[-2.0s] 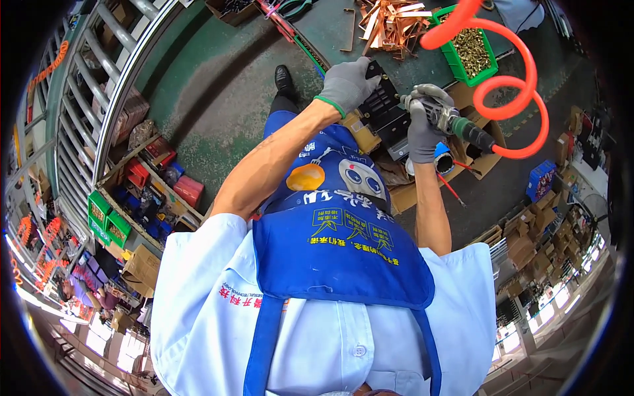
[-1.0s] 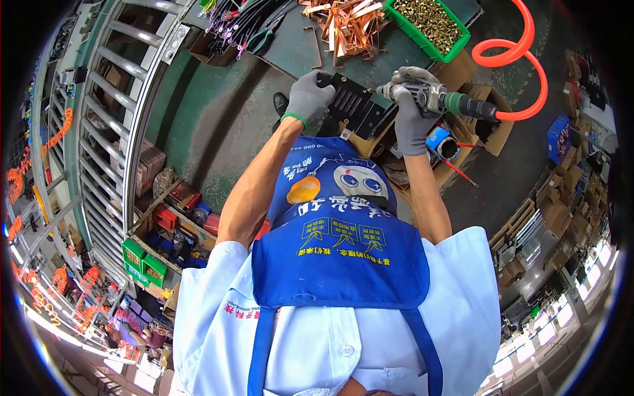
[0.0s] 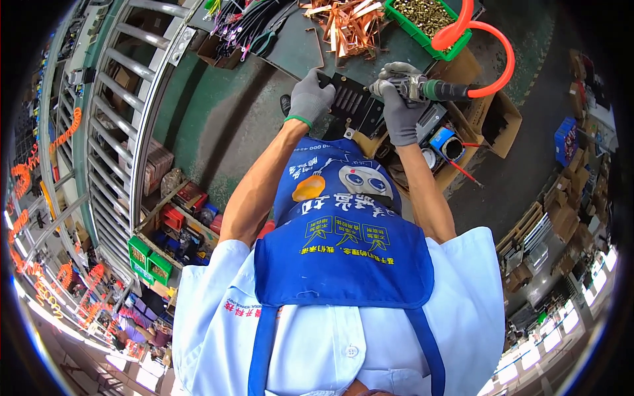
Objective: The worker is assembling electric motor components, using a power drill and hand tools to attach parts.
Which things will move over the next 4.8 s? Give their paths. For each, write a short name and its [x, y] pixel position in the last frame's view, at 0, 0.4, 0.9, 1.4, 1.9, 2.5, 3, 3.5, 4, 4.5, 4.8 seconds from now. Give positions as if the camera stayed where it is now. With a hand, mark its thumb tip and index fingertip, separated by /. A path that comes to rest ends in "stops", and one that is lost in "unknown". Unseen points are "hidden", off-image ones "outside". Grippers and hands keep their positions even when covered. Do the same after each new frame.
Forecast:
pneumatic drill with orange coiled hose: [416, 89] [403, 93] [414, 90] [455, 91] [466, 110] [465, 110] [461, 107] [466, 121] [470, 137] [461, 116] [459, 109]
green-handled needle-nose pliers: [267, 38] [267, 38] [267, 38] [267, 38] [267, 38] [275, 32] [273, 39] [346, 75] [375, 74] [362, 83] [370, 85]
left hand: [330, 85]/[322, 77] [336, 83]/[324, 75] [346, 86]/[328, 78] [301, 84]/[299, 83] [275, 59]/[267, 51] [274, 49]/[270, 49] [243, 40]/[256, 36] [346, 67]/[347, 61] [374, 78]/[370, 70] [360, 82]/[360, 74] [368, 84]/[365, 74]
right hand: [380, 80]/[392, 65] [369, 86]/[377, 70] [379, 85]/[387, 68] [417, 80]/[429, 63] [433, 95]/[444, 78] [435, 96]/[446, 81] [430, 93]/[443, 79] [432, 103]/[444, 90] [440, 116]/[454, 106] [431, 100]/[445, 88] [426, 93]/[441, 82]

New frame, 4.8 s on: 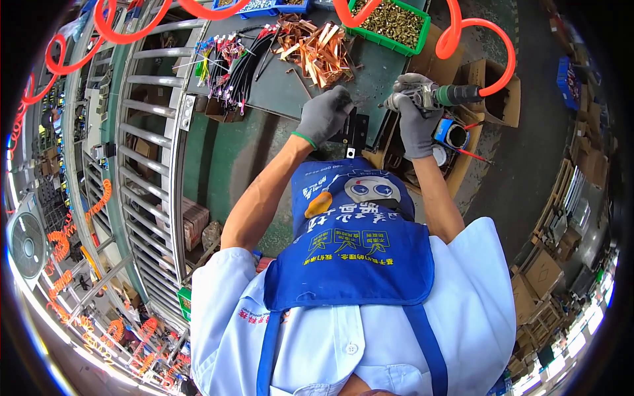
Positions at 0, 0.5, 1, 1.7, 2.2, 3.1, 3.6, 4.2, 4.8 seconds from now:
pneumatic drill with orange coiled hose: [431, 96] [434, 100] [429, 95] [431, 102] [437, 94] [410, 83] [394, 90] [390, 92] [385, 93]
green-handled needle-nose pliers: [349, 105] [344, 97] [342, 100] [332, 95] [349, 103] [275, 92] stops
left hand: [349, 104]/[344, 96] [352, 96]/[343, 106] [353, 101]/[342, 108] [341, 110]/[329, 107] [347, 111]/[341, 104] [274, 96]/[263, 92] [302, 132]/[304, 125] [336, 132]/[338, 128] [336, 130]/[339, 127]
right hand: [396, 93]/[405, 77] [400, 97]/[409, 82] [394, 93]/[403, 77] [398, 98]/[407, 83] [399, 91]/[407, 74] [376, 89]/[381, 70] [359, 96]/[362, 79] [355, 99]/[358, 84] [353, 102]/[355, 85]

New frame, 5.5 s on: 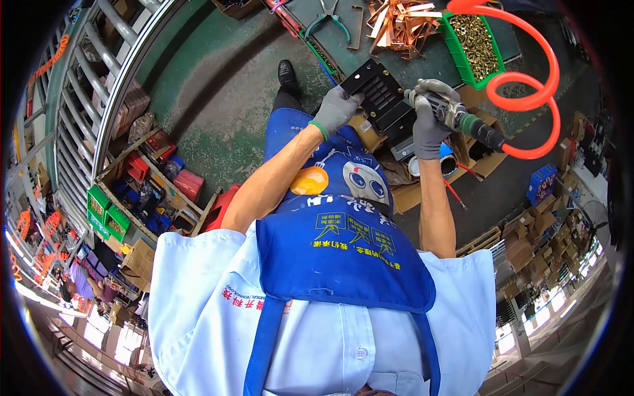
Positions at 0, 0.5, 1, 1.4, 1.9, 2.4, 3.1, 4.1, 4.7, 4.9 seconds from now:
pneumatic drill with orange coiled hose: [455, 115] [454, 113] [453, 111] [452, 110] [458, 112] [448, 86] [434, 77] [415, 110] [400, 126] [395, 117]
coil assembly on black slotted base plate: [380, 96] [380, 95] [379, 95] [380, 95] [378, 95] [380, 93] [379, 90] [371, 85] [370, 80] [368, 76]
right hand: [420, 95]/[435, 84] [419, 94]/[434, 84] [419, 94]/[433, 84] [417, 92]/[430, 81] [421, 90]/[435, 77] [409, 70]/[424, 57] [395, 69]/[407, 54] [376, 102]/[388, 83] [367, 111]/[374, 95] [362, 108]/[367, 93]

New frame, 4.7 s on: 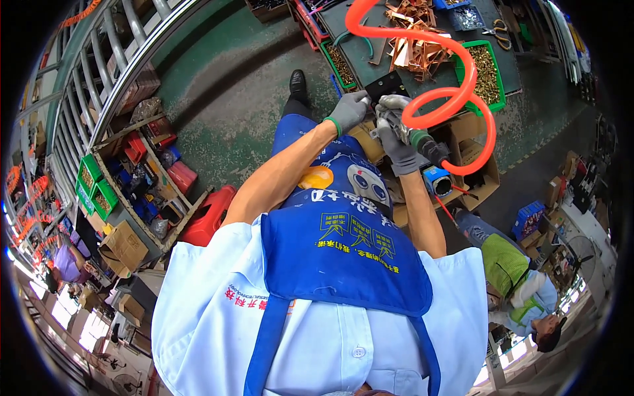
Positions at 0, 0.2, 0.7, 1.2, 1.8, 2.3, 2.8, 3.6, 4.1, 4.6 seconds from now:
pneumatic drill with orange coiled hose: [410, 134] [407, 125] [406, 122] [427, 135] [416, 151] [407, 152] [425, 36] outside outside outside
coil assembly on black slotted base plate: [384, 93] [382, 90] [382, 88] [388, 99] [390, 102] stops
left hand: [369, 100]/[372, 102] [367, 99]/[370, 99] [368, 96]/[371, 99] [372, 94]/[377, 94] [369, 96]/[376, 96] [365, 97]/[369, 100] [367, 97]/[370, 98] [318, 107]/[323, 106] [293, 88]/[296, 87] [364, 51]/[346, 24]
right hand: [382, 118]/[391, 103] [378, 114]/[385, 100] [378, 112]/[384, 99] [394, 118]/[405, 101] [392, 134]/[401, 120] [384, 136]/[393, 120] [396, 27]/[399, 24] outside [242, 4]/outside [417, 34]/[424, 28]

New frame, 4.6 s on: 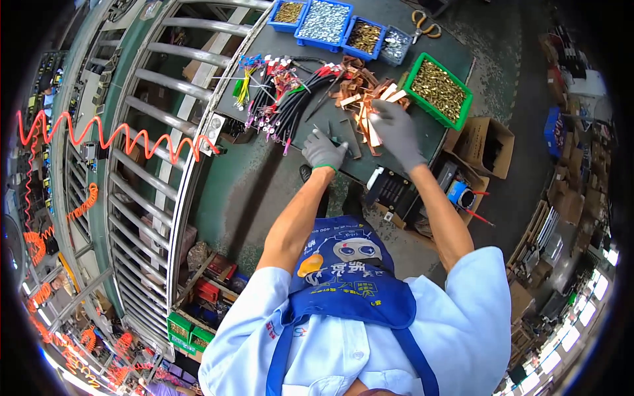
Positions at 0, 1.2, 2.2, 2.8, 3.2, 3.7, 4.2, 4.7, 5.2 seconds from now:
coil assembly on black slotted base plate: [392, 191] [392, 191] [390, 181] [402, 160] [400, 163] [407, 168] [409, 173] [401, 177] [404, 179]
green-handled needle-nose pliers: [327, 140] [321, 121] [328, 132] [328, 132] [328, 132] [328, 132] [328, 132] [319, 125] [393, 206]
left hand: [344, 145]/[316, 130] [317, 131]/[306, 113] [375, 161]/[370, 155] [372, 154]/[368, 146] [375, 154]/[374, 154] [385, 156]/[393, 146] [393, 163]/[400, 154] [317, 138]/[303, 125] [394, 219]/[392, 212]
right hand: [372, 120]/[373, 107] [409, 214]/[414, 200] [408, 182]/[403, 189] [429, 173]/[423, 174] [422, 189]/[415, 189] [410, 195]/[420, 178] [420, 193]/[421, 177] [397, 203]/[402, 195] [382, 230]/[387, 206]

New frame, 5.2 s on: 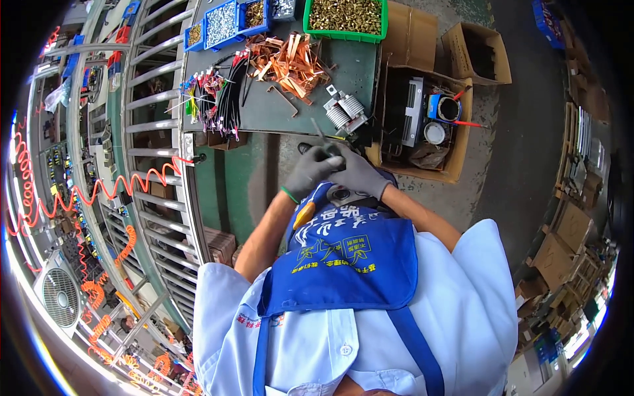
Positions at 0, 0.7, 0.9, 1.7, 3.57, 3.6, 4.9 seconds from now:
green-handled needle-nose pliers: [325, 145] [352, 155] [355, 157] [345, 156] [364, 165] [366, 164] [266, 110]
thin red-handled brush: [469, 124] [469, 124] [469, 124] [469, 124] [469, 124] [469, 124] [488, 124]
left hand: [337, 157]/[340, 152] [334, 142]/[329, 138] [344, 143]/[338, 139] [327, 109]/[309, 111] [320, 107]/[314, 110] [321, 114]/[318, 117] [282, 144]/[268, 141]
right hand: [333, 173]/[335, 148] [356, 164]/[351, 164] [358, 164]/[350, 162] [352, 161]/[348, 170] [376, 184]/[354, 178] [375, 184]/[355, 177] [468, 128]/[483, 117]

